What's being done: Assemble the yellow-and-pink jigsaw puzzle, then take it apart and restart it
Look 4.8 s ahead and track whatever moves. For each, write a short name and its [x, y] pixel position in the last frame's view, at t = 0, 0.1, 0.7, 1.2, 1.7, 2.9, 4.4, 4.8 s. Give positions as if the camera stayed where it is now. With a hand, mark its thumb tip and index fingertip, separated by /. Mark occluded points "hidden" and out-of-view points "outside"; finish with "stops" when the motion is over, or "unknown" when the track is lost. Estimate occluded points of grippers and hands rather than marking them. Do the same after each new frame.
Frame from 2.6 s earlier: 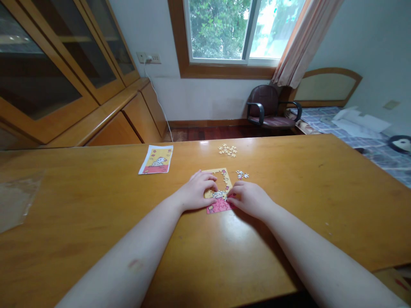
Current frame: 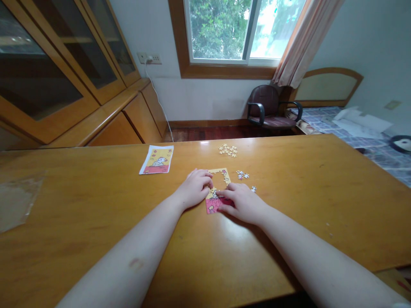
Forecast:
white jigsaw piece with dark lines: [247, 175] [247, 175] [247, 175] [247, 175] [247, 175] [247, 175] [238, 187] [232, 192]
right hand: [218, 208]/[216, 196] [218, 208]/[216, 196] [217, 209]/[215, 194] [216, 210]/[215, 194] [217, 208]/[216, 194] [253, 175]/[251, 174] [240, 189]/[235, 185] [233, 195]/[229, 190]

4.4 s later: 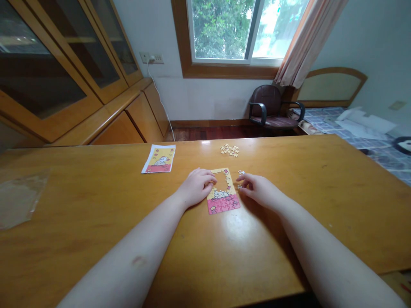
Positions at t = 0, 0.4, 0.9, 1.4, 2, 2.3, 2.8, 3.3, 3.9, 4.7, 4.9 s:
white jigsaw piece with dark lines: [240, 187] [234, 192] [233, 198] [231, 198] [231, 196] [230, 197] [228, 195] [227, 192] [224, 189] stops
left hand: [213, 183]/[217, 185] [212, 184]/[217, 185] [213, 184]/[217, 186] [218, 197]/[226, 191] [219, 199]/[223, 191] [219, 200]/[223, 193] [218, 200]/[224, 191] [218, 200]/[224, 190] [218, 198]/[221, 189] stops
right hand: [242, 189]/[237, 185] [235, 195]/[230, 189] [237, 200]/[233, 203] [236, 202]/[233, 204] [234, 201]/[232, 201] [233, 202]/[232, 204] [233, 202]/[229, 199] [232, 201]/[228, 198] [230, 203]/[226, 195] stops

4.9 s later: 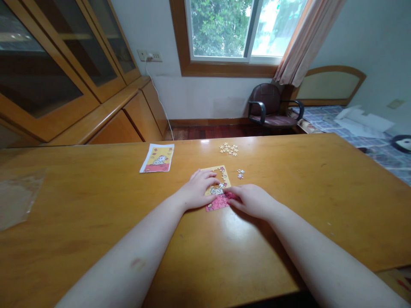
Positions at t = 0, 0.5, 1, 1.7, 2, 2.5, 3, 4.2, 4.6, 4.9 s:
black-and-white patterned jigsaw piece: hidden hidden hidden hidden hidden hidden hidden [251, 190] [253, 194] [244, 195]
left hand: [217, 196]/[220, 185] [217, 196]/[220, 185] [217, 196]/[221, 184] [217, 197]/[222, 187] [217, 197]/[222, 188] [217, 195]/[221, 183] [219, 199]/[219, 175] stops
right hand: [229, 201]/[224, 192] [229, 195]/[228, 186] [228, 195]/[226, 186] [228, 197]/[227, 191] [228, 197]/[226, 188] [228, 198]/[226, 188] [228, 198]/[227, 190] [252, 193]/[253, 192] [258, 194]/[256, 193] [250, 198]/[248, 199]

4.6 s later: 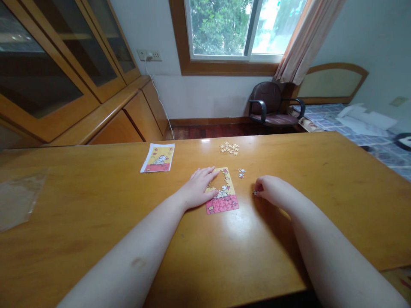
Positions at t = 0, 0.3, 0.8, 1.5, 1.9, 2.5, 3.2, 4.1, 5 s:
black-and-white patterned jigsaw piece: [254, 193] [245, 195] [227, 196] [227, 198] [223, 196] [223, 194] [222, 195] [221, 192] [219, 190]
left hand: [217, 192]/[219, 173] [217, 191]/[219, 172] [218, 194]/[220, 174] [217, 197]/[219, 189] [218, 199]/[221, 190] [218, 196]/[219, 192] [219, 199]/[221, 199] [218, 194]/[218, 194] [213, 187]/[215, 191]
right hand: [259, 194]/[257, 192] [251, 198]/[249, 198] [230, 199]/[230, 198] [230, 204]/[232, 207] [227, 206]/[224, 201] [227, 203]/[226, 200] [226, 203]/[225, 198] [225, 203]/[222, 193] [225, 202]/[223, 192]

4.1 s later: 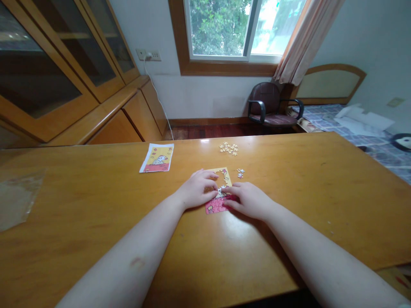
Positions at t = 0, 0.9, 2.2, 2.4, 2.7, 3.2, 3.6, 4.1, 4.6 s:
white jigsaw piece with colored markings: [241, 175] [241, 175] [241, 175] [241, 175] [241, 175] [239, 177] [239, 184] [239, 188] [224, 191]
left hand: [217, 194]/[217, 193] [212, 187]/[214, 191] [211, 190]/[218, 193] [211, 191]/[218, 194] [210, 188]/[219, 191] stops
right hand: [224, 203]/[221, 193] [224, 202]/[222, 192] [223, 201]/[221, 192] [224, 199]/[222, 192] [242, 177]/[241, 176] [242, 177]/[239, 178] [239, 186]/[240, 187] [240, 190]/[243, 189] [231, 196]/[226, 195]

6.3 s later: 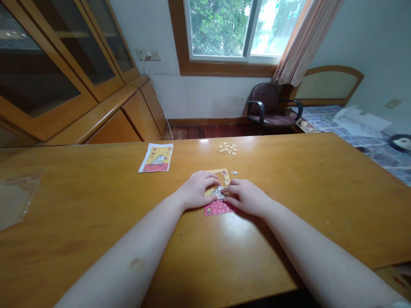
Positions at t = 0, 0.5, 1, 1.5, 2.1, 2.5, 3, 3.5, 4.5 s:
pale yellow-and-white jigsaw piece: [234, 172] [234, 172] [234, 172] [234, 172] [234, 172] [234, 172] [234, 172] [233, 172] [234, 182]
right hand: [224, 199]/[221, 194] [223, 198]/[220, 193] [223, 200]/[219, 193] [222, 201]/[218, 192] [223, 198]/[221, 191] [223, 198]/[220, 191] [222, 199]/[220, 190] [236, 178]/[236, 173] [239, 186]/[238, 188]

